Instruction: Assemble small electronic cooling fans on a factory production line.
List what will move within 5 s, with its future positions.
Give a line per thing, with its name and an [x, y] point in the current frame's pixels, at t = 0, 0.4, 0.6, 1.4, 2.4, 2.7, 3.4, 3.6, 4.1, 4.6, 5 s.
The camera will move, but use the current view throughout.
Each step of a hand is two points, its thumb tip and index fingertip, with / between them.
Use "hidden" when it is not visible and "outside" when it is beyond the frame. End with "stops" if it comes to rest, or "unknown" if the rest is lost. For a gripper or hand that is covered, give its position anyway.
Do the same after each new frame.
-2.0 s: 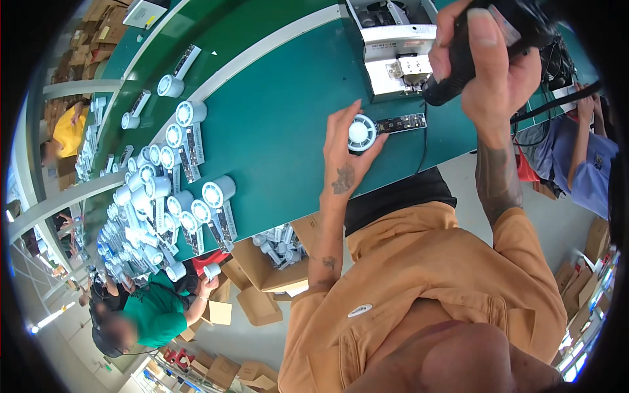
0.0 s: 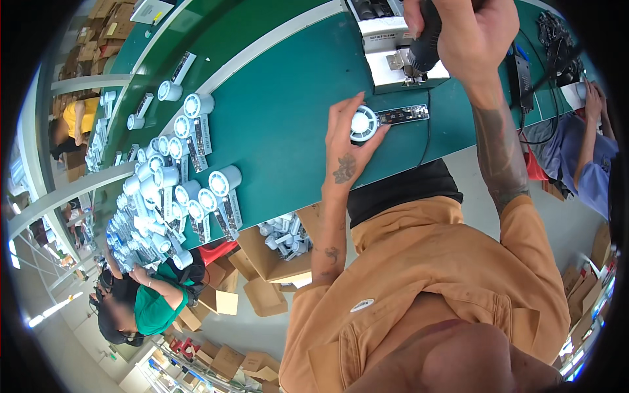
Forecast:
black electric screwdriver: [432, 34] [485, 56] [489, 63] [497, 74] [441, 39] [428, 50] [413, 43] [417, 47] [392, 49] [462, 32] [443, 28]
right hand: outside [497, 14]/outside [512, 30]/[486, 9] [491, 75]/[478, 30] outside outside outside [366, 29]/outside [356, 63]/[369, 6] unknown

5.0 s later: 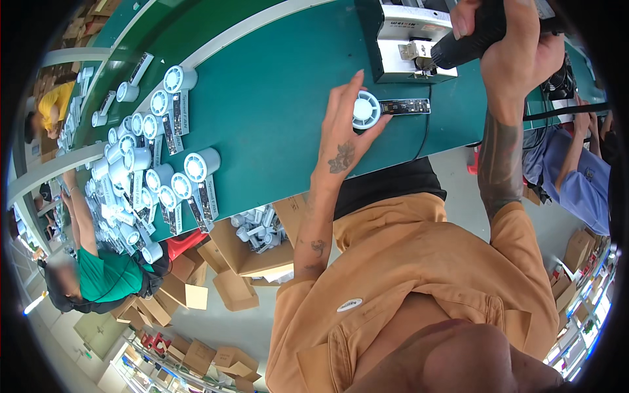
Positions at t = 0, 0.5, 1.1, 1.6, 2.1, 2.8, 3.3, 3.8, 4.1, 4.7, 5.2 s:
black electric screwdriver: [484, 29] [482, 42] [454, 58] [452, 49] [461, 63] [475, 77] [463, 73] [479, 52] hidden hidden hidden
left hand: [387, 119]/[361, 71] [387, 120]/[362, 73] [387, 121]/[366, 72] [388, 121]/[367, 72] [388, 120]/[367, 72] [387, 121]/[368, 72] [387, 118]/[363, 72] [387, 117]/[369, 74] [387, 119]/[370, 77] [385, 119]/[369, 82] [386, 117]/[372, 84]

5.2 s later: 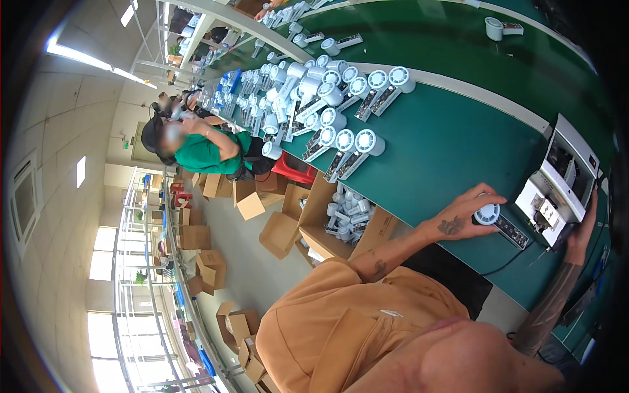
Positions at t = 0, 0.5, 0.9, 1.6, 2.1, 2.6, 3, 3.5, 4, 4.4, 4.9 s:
black electric screwdriver: hidden hidden hidden hidden hidden hidden [587, 197] [582, 209] [569, 221] [571, 215] [567, 214]
light blue handheld fan: [497, 221] [464, 154] [471, 74] [470, 58] [463, 57] [458, 53] [451, 52] [452, 52] [446, 52] [449, 59] [447, 60]
left hand: [492, 232]/[503, 202] [466, 162]/[456, 140] [473, 78]/[459, 62] [473, 69]/[458, 45] [465, 68]/[450, 43] [459, 62]/[438, 39] [444, 54]/[422, 34] [451, 60]/[418, 32] [448, 60]/[418, 33] [447, 56]/[428, 39] [441, 59]/[426, 39]
right hand: [590, 189]/[584, 176] [589, 186]/[582, 173] [588, 182]/[579, 169] [589, 205]/[581, 193] [589, 198]/[582, 186] [588, 190]/[581, 177] [587, 188]/[579, 176] [588, 189]/[579, 176] [587, 189]/[578, 178] [588, 185]/[579, 179] [586, 183]/[575, 183]

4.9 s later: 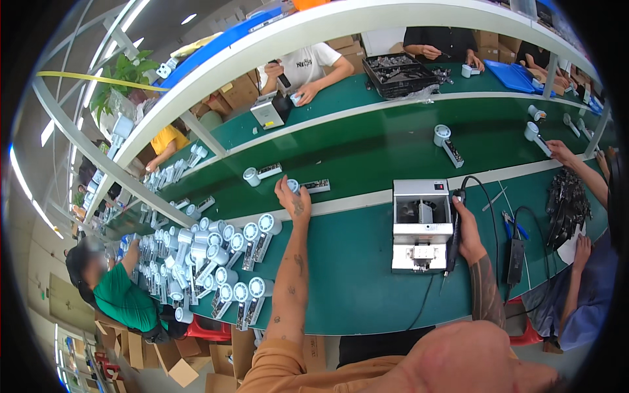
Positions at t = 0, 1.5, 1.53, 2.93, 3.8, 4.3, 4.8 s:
black electric screwdriver: [455, 231] [455, 228] [455, 229] [444, 230] [455, 225] [442, 227] [438, 215]
light blue handheld fan: [305, 187] [281, 191] stops
light blue handheld fan: [446, 142] [446, 142] [446, 142] [443, 138] [450, 127] [441, 148] [339, 166]
left hand: [301, 187]/[285, 175] [300, 205]/[306, 203] [301, 206]/[306, 203] [415, 139]/[396, 120] [423, 149]/[412, 131] [413, 143]/[399, 124] [332, 153]/[323, 143]
right hand: [456, 196]/[448, 205] [454, 199]/[447, 204] [452, 201]/[447, 205] [438, 208]/[434, 208] [445, 210]/[442, 211] [440, 199]/[437, 207] [442, 186]/[438, 191]

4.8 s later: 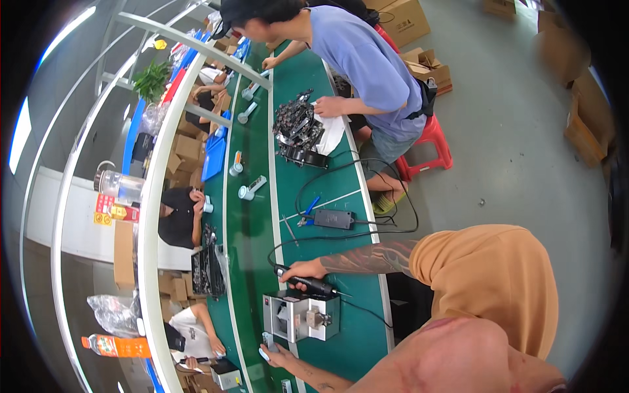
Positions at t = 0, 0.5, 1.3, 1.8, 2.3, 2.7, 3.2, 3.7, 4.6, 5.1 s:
black electric screwdriver: [308, 282] [315, 280] [312, 276] [308, 275] [315, 275] [317, 274] [321, 260] [297, 293] [288, 324] [296, 313]
light blue handheld fan: [267, 348] [326, 369] [353, 372] [357, 371] [332, 366] [327, 362] [335, 355] [349, 335] [351, 333] [355, 329]
left hand: [266, 341]/[259, 344] [324, 365]/[310, 375] [352, 367]/[341, 366] [356, 365]/[349, 364] [341, 365]/[333, 364] [332, 360]/[319, 363] [344, 356]/[335, 354] [357, 339]/[347, 335] [358, 335]/[348, 334] [362, 330]/[350, 329]
right hand: [282, 280]/[288, 281] [291, 282]/[301, 284] [299, 277]/[301, 281] [299, 275]/[301, 280] [296, 276]/[300, 281] [295, 275]/[298, 277] [298, 259]/[305, 259] [259, 280]/[258, 286] [263, 324]/[266, 319] [272, 308]/[277, 309]

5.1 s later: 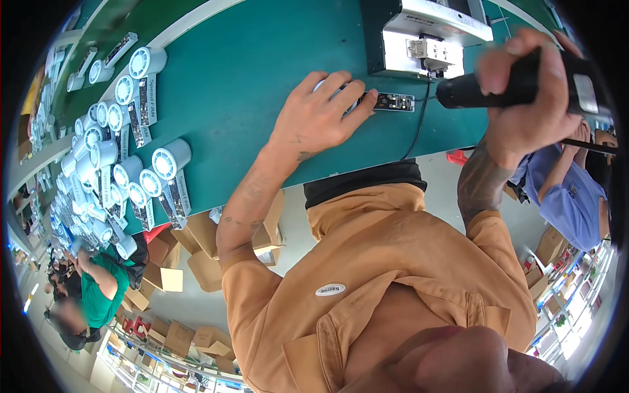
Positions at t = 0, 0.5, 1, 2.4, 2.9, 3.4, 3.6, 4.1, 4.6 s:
black electric screwdriver: [521, 84] [565, 76] [514, 54] [514, 91] [508, 90] [511, 63] [511, 73] [514, 107] [513, 126]

